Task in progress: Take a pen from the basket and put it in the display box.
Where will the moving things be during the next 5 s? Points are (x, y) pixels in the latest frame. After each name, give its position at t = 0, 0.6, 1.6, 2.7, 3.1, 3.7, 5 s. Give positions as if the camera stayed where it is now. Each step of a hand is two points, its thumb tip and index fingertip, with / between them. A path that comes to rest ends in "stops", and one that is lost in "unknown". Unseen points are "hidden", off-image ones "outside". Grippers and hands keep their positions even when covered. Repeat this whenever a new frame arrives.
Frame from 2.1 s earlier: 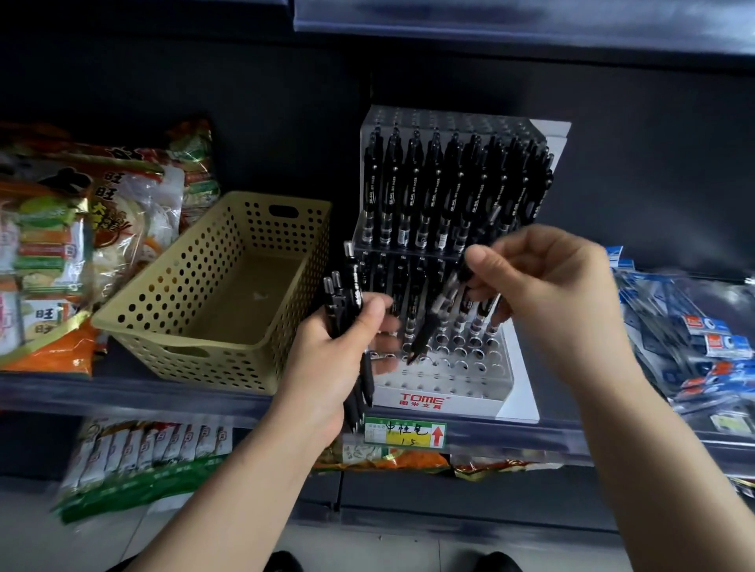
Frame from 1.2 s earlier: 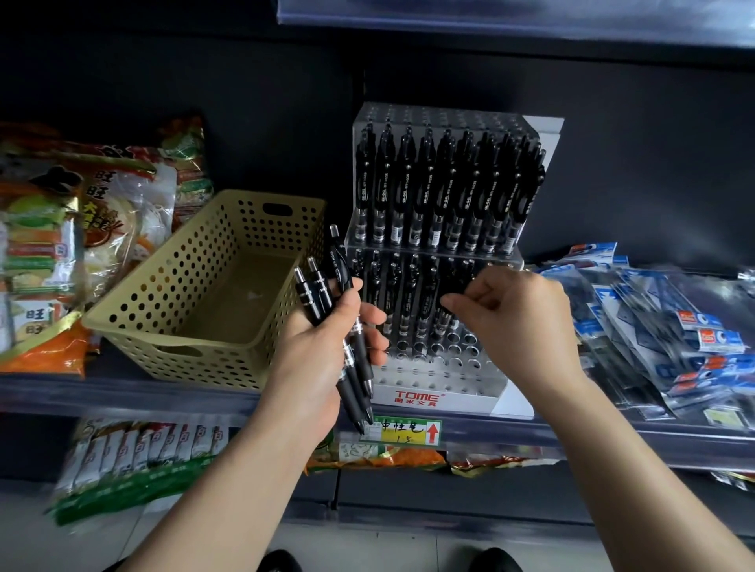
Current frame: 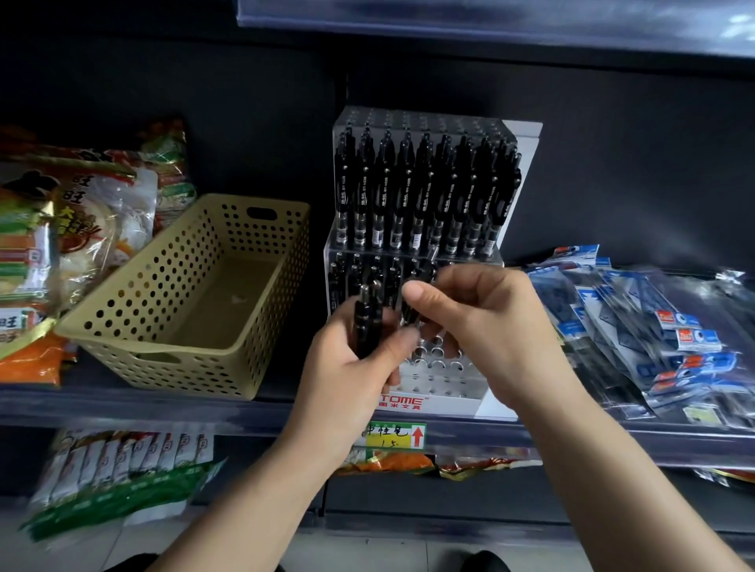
bunch of black pens: (368, 324) (342, 349) (342, 330) hidden hidden hidden hidden
black pen: (413, 307) (472, 286) (444, 311) stops
black pen: hidden hidden hidden (504, 249) (480, 289) (463, 311) (462, 311)
black pen: hidden hidden hidden (339, 305) (350, 332) (367, 332) (500, 293)
left hand: (411, 325)/(403, 326) (363, 294)/(377, 283) (359, 292)/(365, 259) (372, 299)/(394, 308) (340, 284)/(375, 315) (368, 302)/(383, 286) (294, 319)/(270, 276)
right hand: (402, 282)/(417, 310) (472, 252)/(498, 267) (436, 292)/(454, 306) (510, 229)/(520, 247) (485, 267)/(493, 278) (462, 305)/(477, 321) (510, 263)/(522, 285)

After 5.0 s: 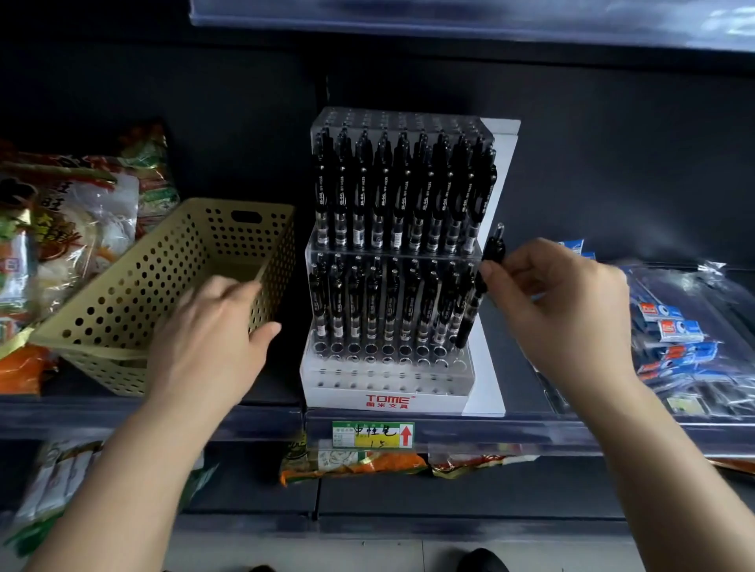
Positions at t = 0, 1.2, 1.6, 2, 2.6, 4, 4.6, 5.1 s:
olive perforated plastic basket: (178, 295) (174, 293) (169, 285) (157, 270) (140, 277) (168, 292) (157, 296) (157, 296)
black pen: (479, 289) (463, 309) (456, 317) hidden hidden hidden hidden hidden
bunch of black pens: hidden hidden hidden (222, 333) (222, 333) (163, 265) (194, 295) (242, 338)
left hand: (278, 321)/(253, 278) (232, 319)/(235, 279) (235, 318)/(240, 294) (233, 364)/(245, 370) (179, 401)/(185, 394) (201, 264)/(197, 254) (249, 309)/(265, 288) (301, 338)/(333, 316)
right hand: (488, 259)/(501, 280) (460, 304)/(483, 320) (429, 291)/(479, 303) (227, 303)/(260, 323) (248, 314)/(267, 328) (223, 305)/(248, 267) (263, 217)/(253, 280) (387, 188)/(399, 224)

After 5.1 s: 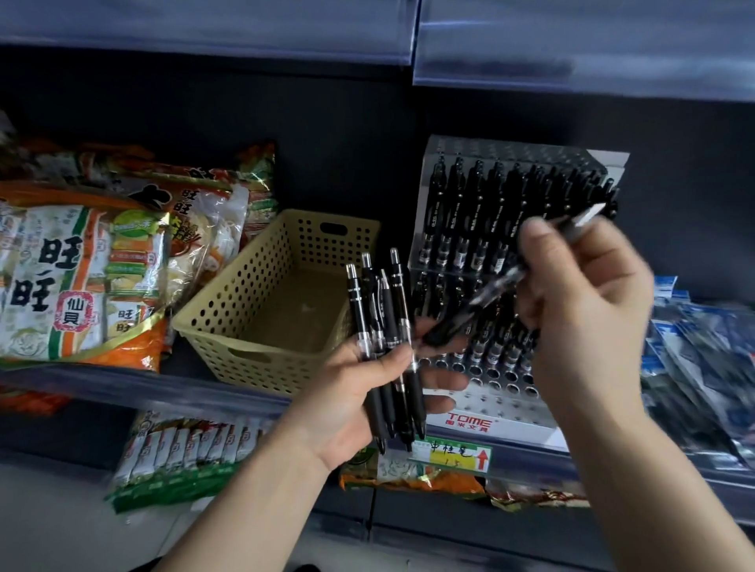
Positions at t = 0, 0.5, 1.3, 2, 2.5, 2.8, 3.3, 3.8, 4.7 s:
bunch of black pens: (385, 348) (374, 333) (416, 360) (343, 327) (366, 321) (373, 321) (340, 321) (340, 326) (366, 332)
black pen: hidden hidden hidden hidden (398, 329) (409, 325) (437, 302) (412, 328) hidden
left hand: (417, 351)/(445, 334) (402, 319)/(427, 308) (432, 395)/(446, 397) (371, 311)/(385, 307) (397, 332)/(392, 325) (406, 344)/(391, 341) (371, 316)/(370, 315) (369, 319)/(373, 316) (409, 334)/(417, 348)
right hand: (528, 221)/(541, 256) (375, 370)/(408, 351) (449, 280)/(458, 282) (442, 293)/(447, 285) (397, 312)/(406, 310) (416, 305)/(421, 306) (438, 286)/(450, 303) (411, 314)/(426, 328) (420, 305)/(417, 307)

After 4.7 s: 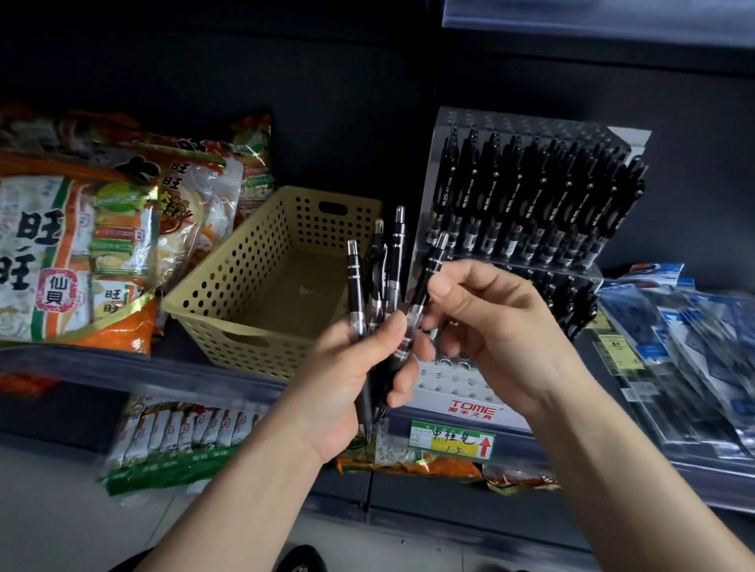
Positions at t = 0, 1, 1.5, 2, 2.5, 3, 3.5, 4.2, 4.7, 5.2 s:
bunch of black pens: (375, 316) (356, 311) (357, 312) (386, 325) (365, 308) (368, 310) (373, 314) hidden hidden hidden
black pen: (416, 309) (441, 305) (436, 315) stops
black pen: hidden hidden hidden (427, 296) (487, 283) (456, 314) stops
black pen: hidden hidden hidden hidden hidden hidden hidden (456, 319) (495, 298) (476, 324)
black pen: hidden hidden hidden hidden hidden hidden hidden (410, 331) (407, 303) (409, 304)
left hand: (418, 319)/(427, 334) (377, 303)/(397, 307) (382, 306)/(399, 307) (424, 330)/(427, 336) (389, 311)/(408, 311) (393, 305)/(412, 306) (396, 309)/(415, 298) (451, 343)/(457, 339) (405, 290)/(422, 343) (404, 299)/(422, 323)
right hand: (432, 288)/(428, 290) (446, 282)/(457, 290) (432, 303)/(443, 319) (447, 271)/(447, 282) (496, 245)/(514, 262) (455, 290)/(473, 310) (449, 311)/(470, 330) (464, 295)/(474, 296) (493, 270)/(513, 271) (473, 303)/(494, 319)

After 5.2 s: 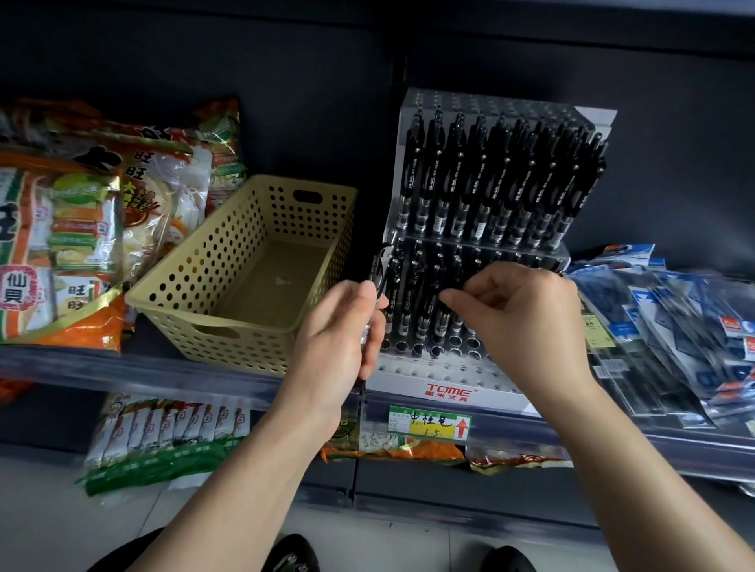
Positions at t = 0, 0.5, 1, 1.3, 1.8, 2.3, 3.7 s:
black pen: (376, 289) (408, 289) (465, 291) (499, 285) (475, 301) (463, 313) hidden
left hand: (371, 284)/(391, 308) (404, 315)/(410, 307) (437, 326)/(434, 319) (397, 335)/(389, 314) (395, 342)/(385, 313) (394, 339)/(382, 316) (404, 369)/(379, 341)
right hand: (442, 286)/(463, 302) (436, 281)/(470, 315) (476, 252)/(486, 266) (523, 234)/(532, 244) (491, 268)/(497, 280) (470, 297)/(482, 318) (545, 439)/(568, 414)

